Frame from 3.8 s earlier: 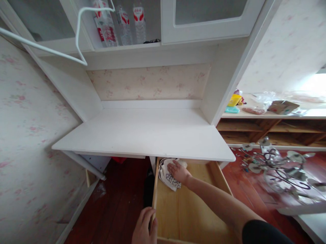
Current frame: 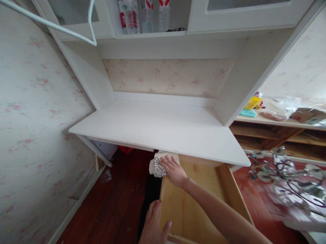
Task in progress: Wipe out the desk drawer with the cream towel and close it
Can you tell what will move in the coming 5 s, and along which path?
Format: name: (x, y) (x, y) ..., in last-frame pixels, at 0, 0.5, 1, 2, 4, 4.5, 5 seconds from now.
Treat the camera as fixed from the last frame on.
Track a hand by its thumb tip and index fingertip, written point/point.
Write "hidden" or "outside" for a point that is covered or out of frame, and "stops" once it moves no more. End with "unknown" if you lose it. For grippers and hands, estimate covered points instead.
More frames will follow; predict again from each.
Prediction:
cream patterned towel: (162, 165) (159, 194) (185, 230) (255, 237) (197, 236) outside (311, 239)
wooden desk drawer with white front: (201, 200) (201, 200) (201, 200) (201, 200) (201, 200) (204, 199) (201, 175)
left hand: (166, 220)/(161, 202) (148, 217)/(149, 205) (172, 214)/(173, 206) (186, 220)/(183, 207) unknown
right hand: (169, 173)/(160, 162) (167, 217)/(154, 199) outside outside/(245, 236) outside/(190, 240) outside outside/(314, 232)

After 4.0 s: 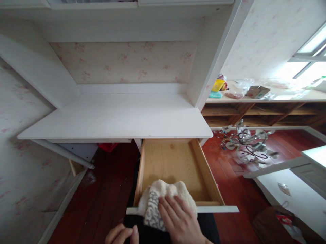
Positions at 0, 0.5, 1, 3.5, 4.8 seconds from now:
cream patterned towel: (164, 202) (243, 189) (244, 177) (176, 150) (163, 150)
wooden desk drawer with white front: (174, 174) (175, 172) (173, 153) (165, 141) (165, 141)
right hand: (167, 220)/(159, 207) (257, 198)/(254, 187) (253, 178)/(247, 172) (179, 146)/(180, 143) (163, 148)/(164, 146)

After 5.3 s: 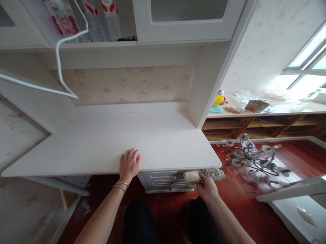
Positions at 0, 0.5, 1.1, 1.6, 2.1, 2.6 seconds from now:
cream patterned towel: (202, 176) (155, 178) (159, 183) (172, 178) (189, 171) (145, 145)
right hand: (198, 173)/(200, 169) (156, 176)/(156, 172) (160, 181)/(161, 179) unknown

